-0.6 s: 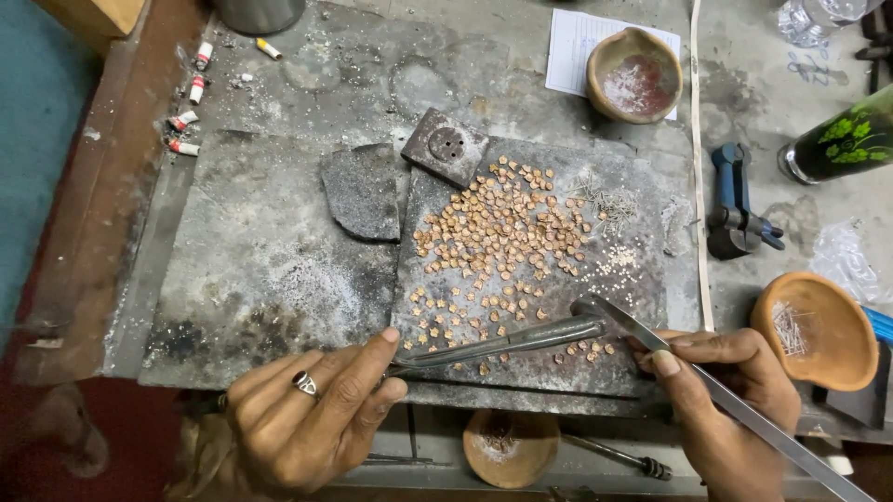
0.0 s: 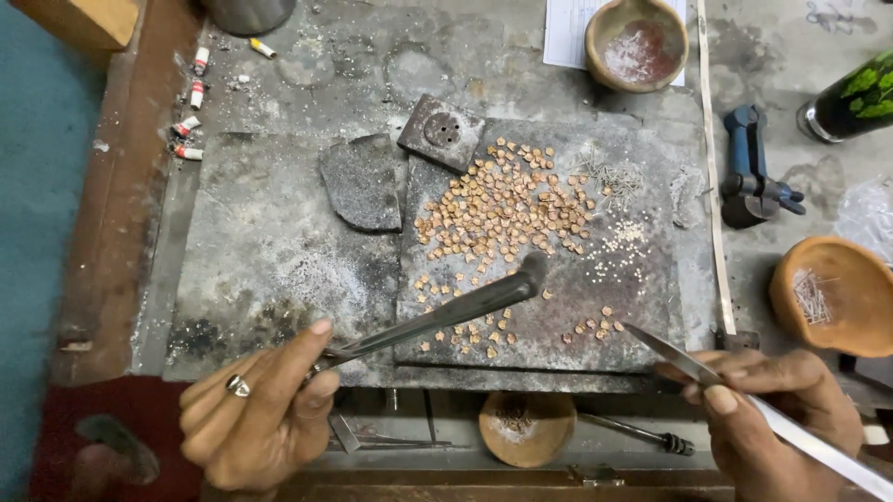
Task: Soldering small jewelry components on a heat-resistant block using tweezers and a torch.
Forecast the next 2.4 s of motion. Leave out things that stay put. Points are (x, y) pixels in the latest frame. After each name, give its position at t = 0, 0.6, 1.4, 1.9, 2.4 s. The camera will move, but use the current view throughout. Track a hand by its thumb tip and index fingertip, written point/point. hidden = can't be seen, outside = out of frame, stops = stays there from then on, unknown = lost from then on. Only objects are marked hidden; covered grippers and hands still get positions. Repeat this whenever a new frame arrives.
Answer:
metal soldering torch: (433, 321) (453, 374) (462, 374) (470, 382) (471, 377)
long steel tweezers: (760, 411) (689, 417) (687, 412) stops
left hand: (332, 379)/(320, 330) (342, 413)/(340, 352) (351, 410)/(350, 351) (362, 414)/(361, 351) (363, 412)/(361, 353)
right hand: (713, 393)/(739, 395) (654, 406)/(676, 411) (660, 409)/(682, 405) (658, 405)/(674, 411) (663, 403)/(683, 408)

